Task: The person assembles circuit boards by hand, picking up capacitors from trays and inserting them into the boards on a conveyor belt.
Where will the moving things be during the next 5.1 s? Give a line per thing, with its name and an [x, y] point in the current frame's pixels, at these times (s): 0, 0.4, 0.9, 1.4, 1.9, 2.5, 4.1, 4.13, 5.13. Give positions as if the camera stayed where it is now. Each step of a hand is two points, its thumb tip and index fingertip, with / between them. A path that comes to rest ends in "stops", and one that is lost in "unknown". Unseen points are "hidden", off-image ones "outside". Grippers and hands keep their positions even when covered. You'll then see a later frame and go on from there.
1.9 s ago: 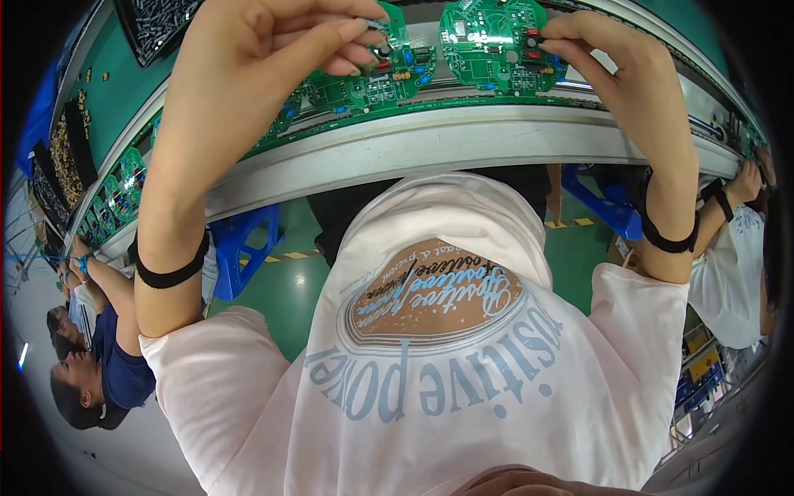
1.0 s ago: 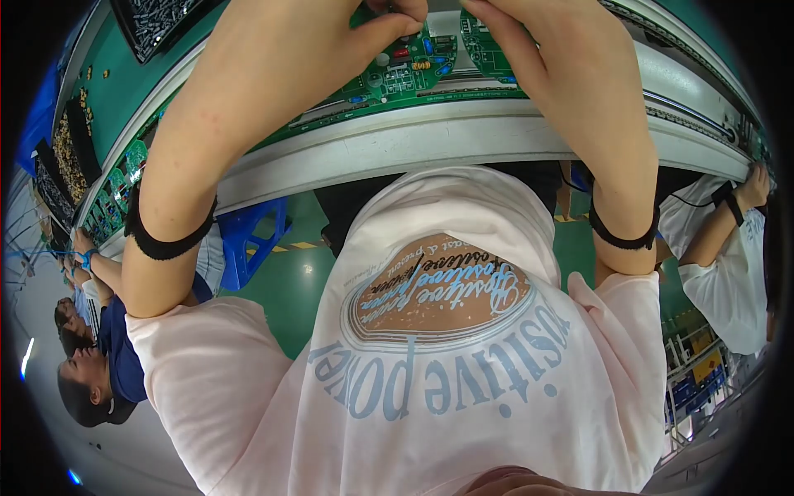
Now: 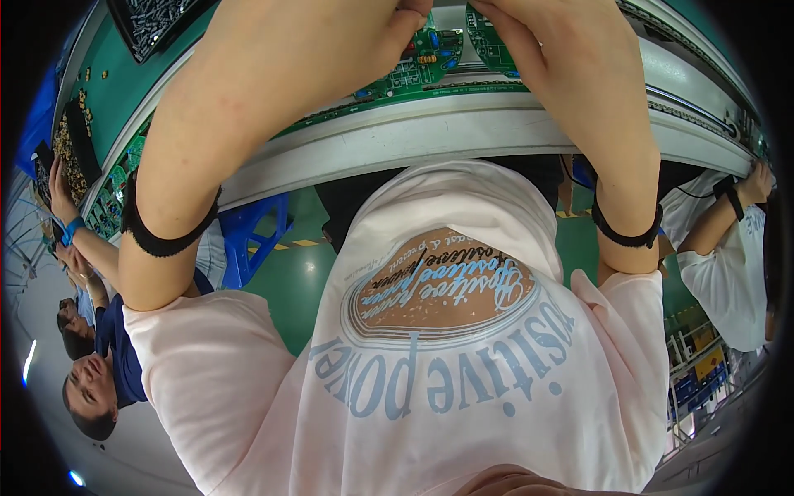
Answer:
green circuit board: [504, 35] [618, 53] [673, 76] [698, 90] [698, 90] hidden hidden hidden hidden
green circuit board: [409, 53] [516, 26] [658, 75] [623, 63] [612, 59] [717, 77] [717, 77] [717, 77] hidden
green circuit board: hidden [416, 36] [576, 54] [527, 48] [500, 38] [415, 48] [450, 24] stops
green circuit board: hidden [300, 79] [445, 41] [445, 41] [351, 48] [277, 77] [287, 67] stops
left hand: [396, 18]/[392, 16] outside unknown
right hand: [479, 16]/[483, 1] [524, 13]/outside [684, 57]/[679, 40] [612, 55]/[576, 13] [611, 46]/[570, 3] [649, 26]/outside outside outside outside

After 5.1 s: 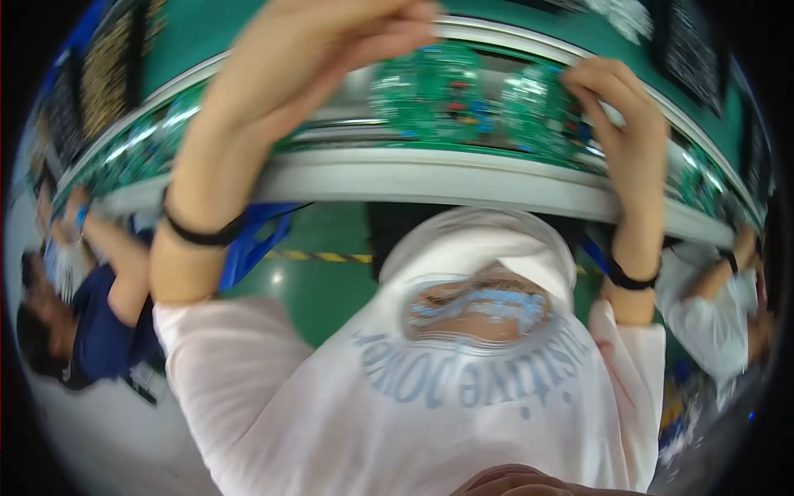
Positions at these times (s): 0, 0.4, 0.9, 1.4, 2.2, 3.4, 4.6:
green circuit board: [541, 109] [553, 116] [561, 104] [558, 111] [534, 111] stops
small black capacitor: outside outside outside outside [386, 50] [425, 60] [423, 62]
left hand: outside outside [114, 25]/[124, 13] outside [361, 48]/[381, 32] [424, 64]/[429, 55] [403, 58]/[422, 48]
right hand: [578, 88]/[573, 74] [587, 89]/[583, 81] [587, 76]/[583, 67] [596, 104]/[597, 89] outside [614, 128]/[605, 105] [605, 121]/[590, 97]

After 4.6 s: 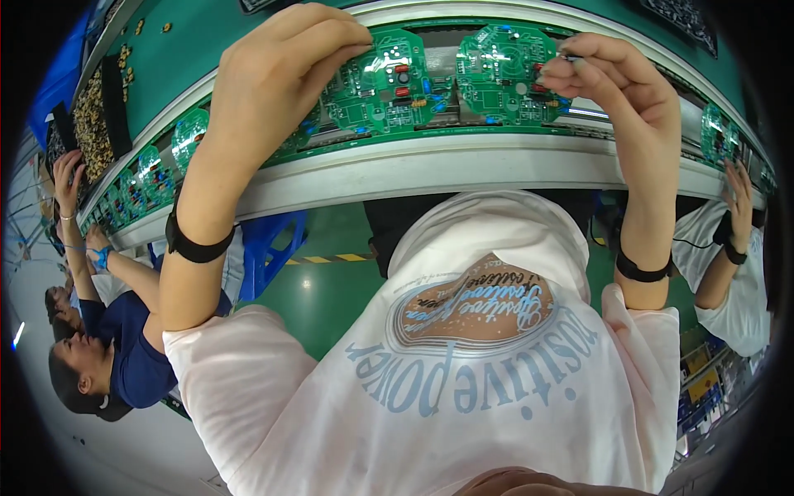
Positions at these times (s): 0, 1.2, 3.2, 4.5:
small black capacitor: [569, 58] [525, 115] hidden hidden
left hand: [350, 49]/[365, 33] outside [381, 126]/[391, 114] outside
right hand: [591, 69]/[567, 45] [540, 121]/[534, 107] unknown

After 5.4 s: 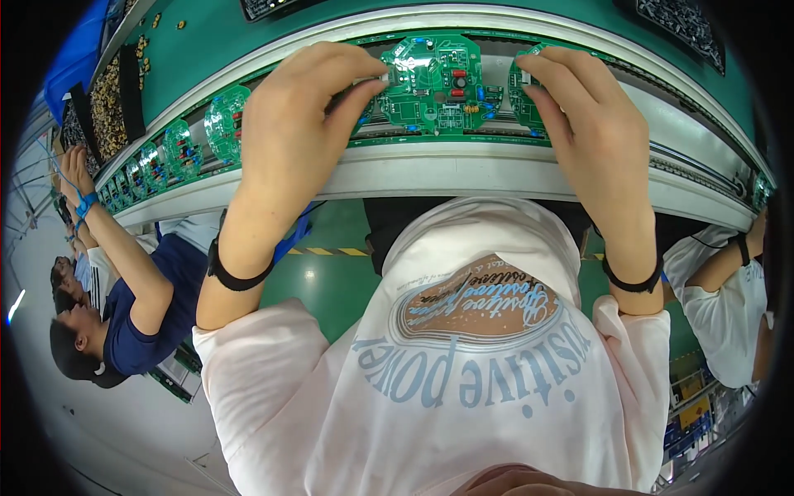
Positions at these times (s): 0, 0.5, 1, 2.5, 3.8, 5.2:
small white connector: [386, 77] [386, 77] hidden [406, 76] hidden hidden
left hand: [374, 83]/[376, 69] [375, 86]/[376, 73] [371, 95]/[387, 67] outside [463, 44]/[482, 43] [485, 61]/[500, 57]

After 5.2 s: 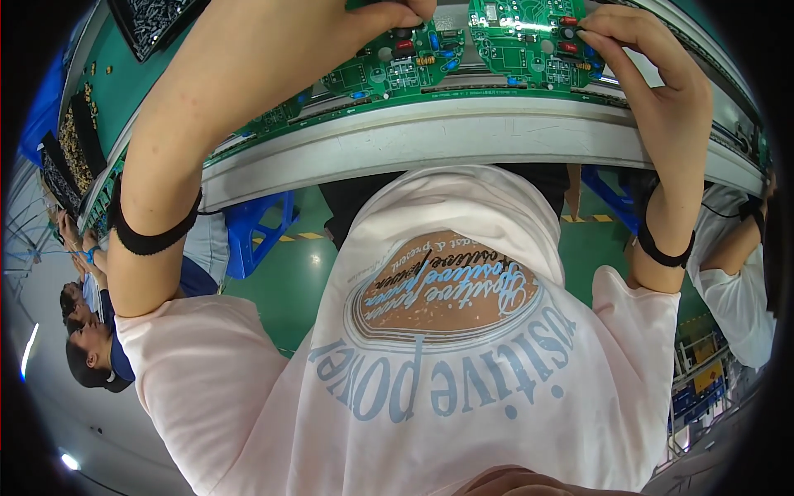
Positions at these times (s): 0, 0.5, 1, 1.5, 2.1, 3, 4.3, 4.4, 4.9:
green circuit board: [527, 37] [528, 40] [653, 71] hidden hidden hidden hidden hidden hidden
green circuit board: [378, 52] [392, 58] [555, 38] [645, 67] hidden hidden hidden hidden hidden
left hand: [395, 16]/[412, 7] [390, 25]/[401, 17] [201, 27]/outside unknown
right hand: [594, 48]/[595, 33] [595, 51]/[596, 38] [689, 88]/[689, 69] unknown

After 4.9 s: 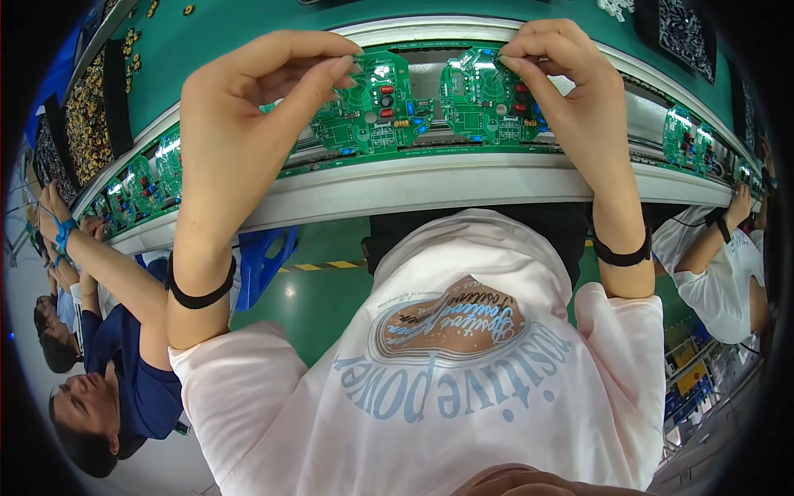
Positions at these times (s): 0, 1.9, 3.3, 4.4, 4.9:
small black capacitor: hidden hidden hidden [360, 119] [342, 114]
left hand: [330, 66]/[344, 45] [369, 35]/[373, 23] outside [344, 130]/[356, 105] [326, 129]/[330, 107]
right hand: [514, 60]/[509, 48] outside [505, 121]/[513, 108] unknown

